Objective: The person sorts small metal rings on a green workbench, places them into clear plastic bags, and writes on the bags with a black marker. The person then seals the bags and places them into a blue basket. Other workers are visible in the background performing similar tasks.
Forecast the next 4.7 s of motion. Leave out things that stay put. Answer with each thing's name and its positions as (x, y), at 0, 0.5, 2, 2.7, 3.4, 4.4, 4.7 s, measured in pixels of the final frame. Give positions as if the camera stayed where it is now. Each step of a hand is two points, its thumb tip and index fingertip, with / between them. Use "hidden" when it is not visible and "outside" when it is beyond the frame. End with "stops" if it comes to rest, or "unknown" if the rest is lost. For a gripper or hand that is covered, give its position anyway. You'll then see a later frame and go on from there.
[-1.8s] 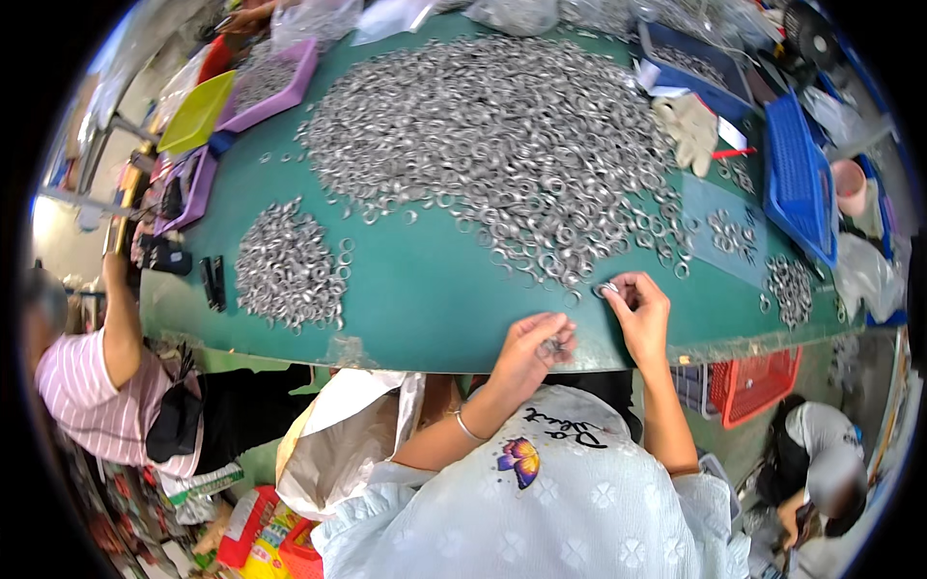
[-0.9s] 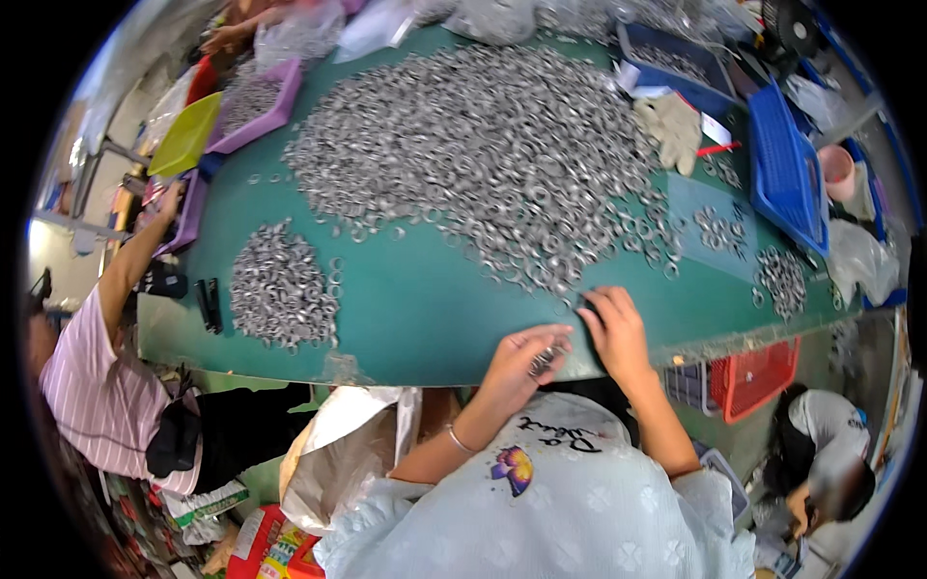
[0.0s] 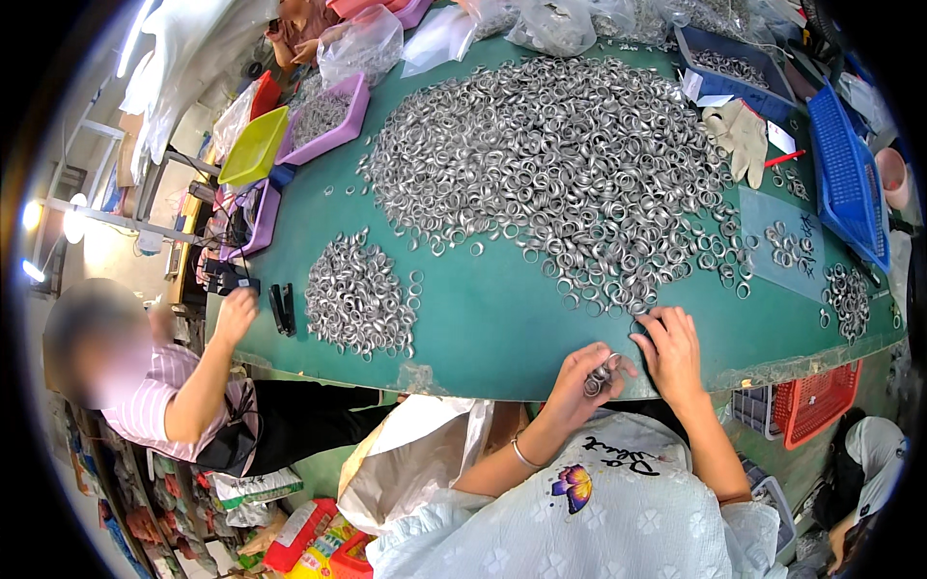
handful of metal rings: (600, 376) (607, 382) (601, 374) (606, 356) (610, 369) (606, 367) (596, 373)
small metal ring: (642, 314) (661, 342) hidden hidden hidden hidden hidden
small metal ring: hidden hidden (655, 311) (647, 342) (657, 332) (782, 208) hidden
left hand: (602, 348)/(613, 362) (617, 351)/(629, 348) (611, 346)/(629, 343) (625, 360)/(631, 351) (617, 346)/(629, 340) (621, 343)/(630, 344) (604, 344)/(616, 350)
right hand: (640, 335)/(644, 319) (675, 330)/(663, 335) (656, 323)/(662, 309) (654, 334)/(647, 335) (667, 329)/(652, 335) (793, 199)/(785, 194) (712, 291)/(714, 278)

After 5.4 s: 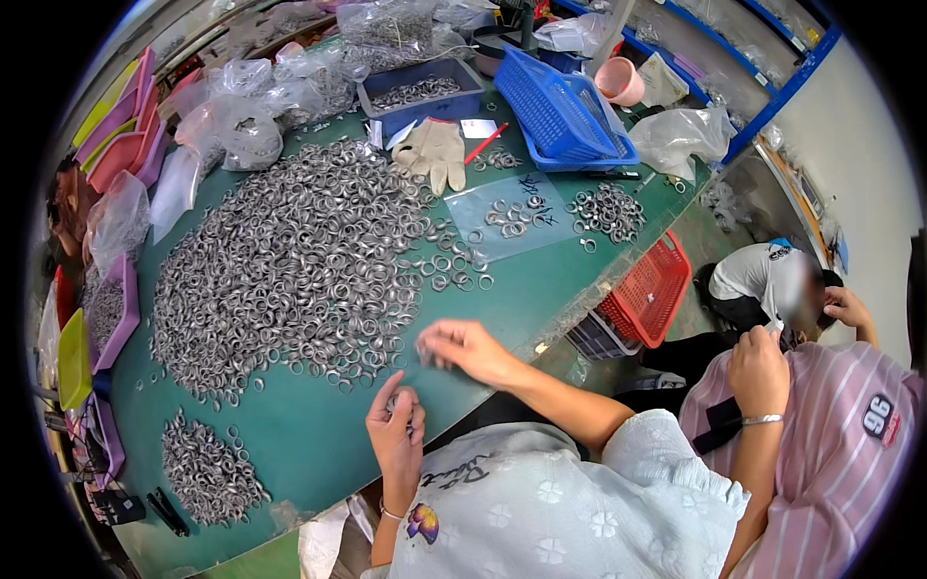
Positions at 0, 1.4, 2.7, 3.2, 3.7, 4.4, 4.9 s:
handful of metal rings: (401, 411) (424, 395) hidden hidden hidden hidden hidden
small metal ring: (424, 352) (447, 350) hidden hidden hidden hidden hidden
left hand: (405, 393)/(401, 374) (410, 377)/(424, 364) (239, 456)/(229, 444) (241, 443)/(225, 435) (258, 432)/(238, 423) (178, 441)/(164, 437) (116, 449)/(111, 445)
right hand: (427, 342)/(419, 344) (454, 357)/(440, 345) (437, 373)/(429, 368) (469, 389)/(463, 383) (463, 424)/(456, 422) (337, 400)/(329, 397) (274, 407)/(270, 407)

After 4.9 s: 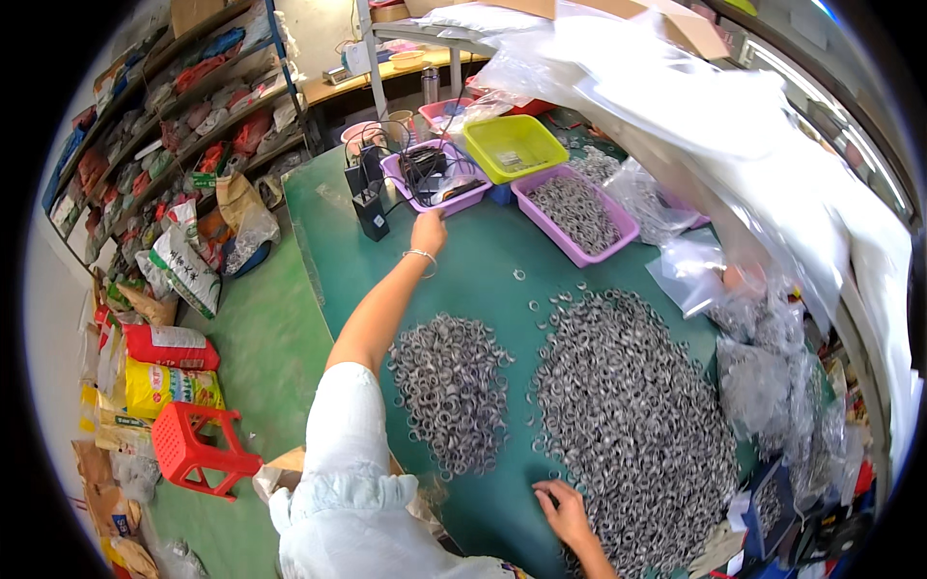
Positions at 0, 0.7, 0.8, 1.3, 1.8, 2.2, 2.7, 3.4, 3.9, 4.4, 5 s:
small clear zip bag: hidden hidden hidden hidden hidden hidden hidden (539, 443) (542, 550) (560, 577) (535, 570)
left hand: (441, 221)/(443, 211) (447, 190)/(449, 191) (445, 188)/(446, 189) (456, 189)/(444, 188) (441, 187)/(439, 189) (448, 185)/(446, 184) (451, 167)/(451, 167) (528, 447)/(545, 426) (536, 549)/(558, 533) (557, 575)/(574, 566) (540, 553)/(553, 551)
right hand: (540, 494)/(539, 487) (576, 478)/(580, 472) (577, 479)/(583, 472) (583, 487)/(589, 481) (585, 494)/(592, 488) (588, 501)/(596, 495) (589, 552)/(598, 547) outside outside outside outside

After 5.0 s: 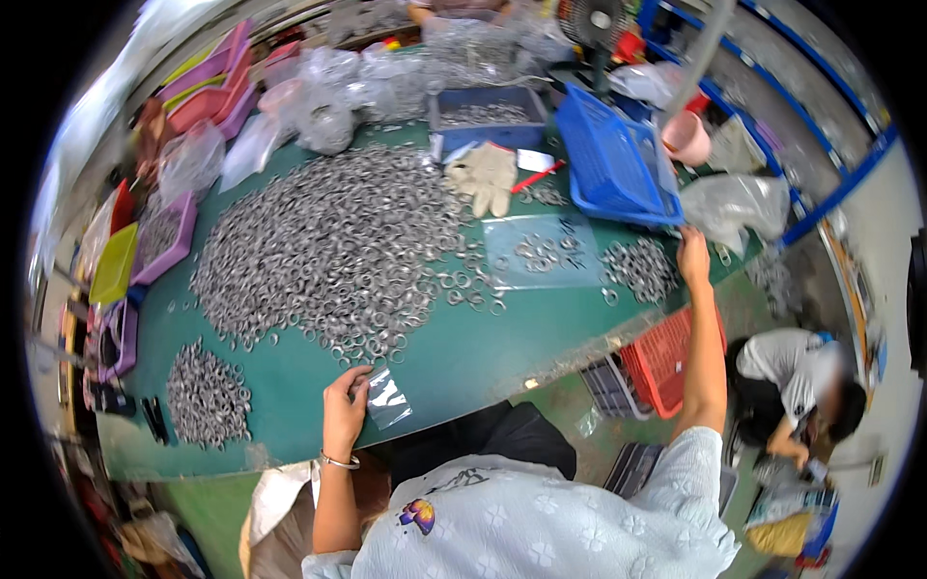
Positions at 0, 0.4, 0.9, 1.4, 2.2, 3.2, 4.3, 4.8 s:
small clear zip bag: (385, 398) (374, 398) (374, 398) (365, 416) (341, 413) stops
black marker: (668, 232) (679, 233) (456, 435) (289, 402) (391, 441) (381, 403) (355, 401) (365, 400)
black marker cap: hidden hidden hidden (299, 440) (375, 469) (283, 393) (274, 384) (265, 368)
left hand: (365, 385)/(368, 371) (351, 388)/(342, 371) (463, 465)/(451, 428) (297, 435)/(293, 418) (396, 473)/(388, 459) (288, 397)/(279, 393) (353, 440)/(344, 425) (264, 380)/(255, 362)
right hand: (683, 239)/(679, 228) (712, 241)/(706, 224) (503, 413)/(474, 407) (383, 454)/(362, 426) (377, 434)/(392, 444) (382, 381)/(381, 381) (358, 408)/(361, 402) (359, 404)/(359, 399)

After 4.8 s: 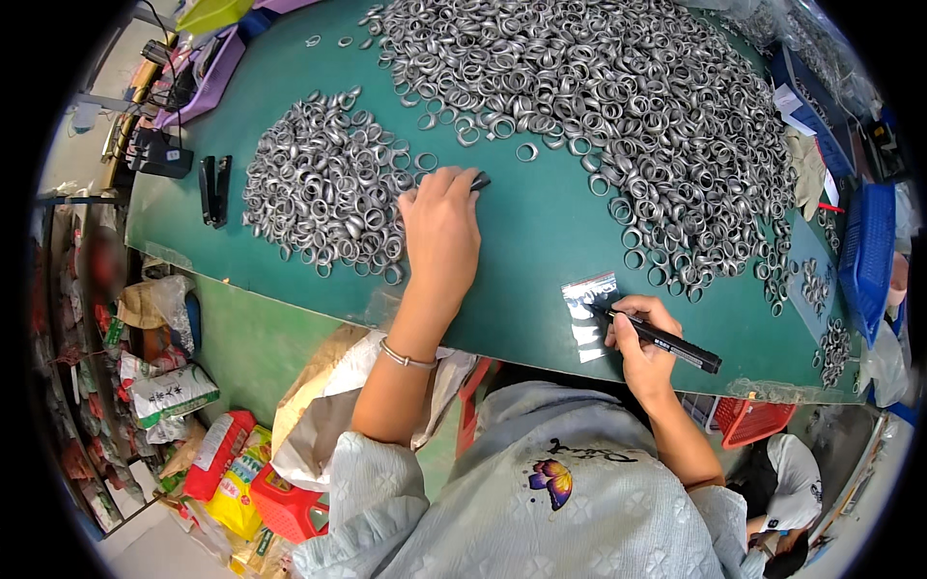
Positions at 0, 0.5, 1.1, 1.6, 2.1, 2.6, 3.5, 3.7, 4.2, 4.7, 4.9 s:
black marker cap: (479, 182) (515, 218) (502, 221) (508, 216) (511, 216) (511, 213) (520, 216) stops
left hand: (471, 200)/(473, 166) (516, 237)/(509, 216) (492, 236)/(499, 212) (506, 233)/(512, 206) (546, 327)/(543, 304) (520, 227)/(501, 196) (518, 233)/(513, 203) (544, 303)/(544, 278) (569, 373)/(586, 346) stops

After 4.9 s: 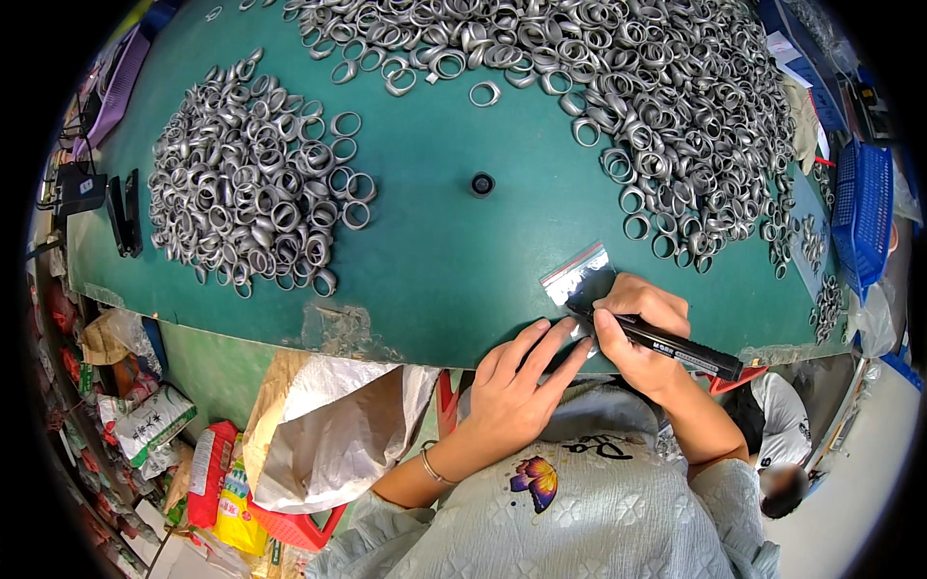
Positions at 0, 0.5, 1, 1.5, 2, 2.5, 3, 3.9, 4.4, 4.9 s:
black marker: (665, 343) (669, 333) (674, 337) (676, 336) (676, 322) (655, 334) (660, 336) (665, 335) (661, 337) (662, 343)
left hand: (557, 374)/(578, 342) (549, 337)/(553, 295) (558, 325)/(561, 294) (543, 316)/(552, 294) (554, 320)/(555, 285) (551, 333)/(554, 277) stops
right hand: (594, 312)/(610, 314) (602, 306)/(614, 310) (608, 309)/(620, 313) (611, 310)/(618, 309) (608, 298)/(620, 305) (586, 305)/(600, 310) (587, 312)/(608, 321) (602, 308)/(616, 301) stops

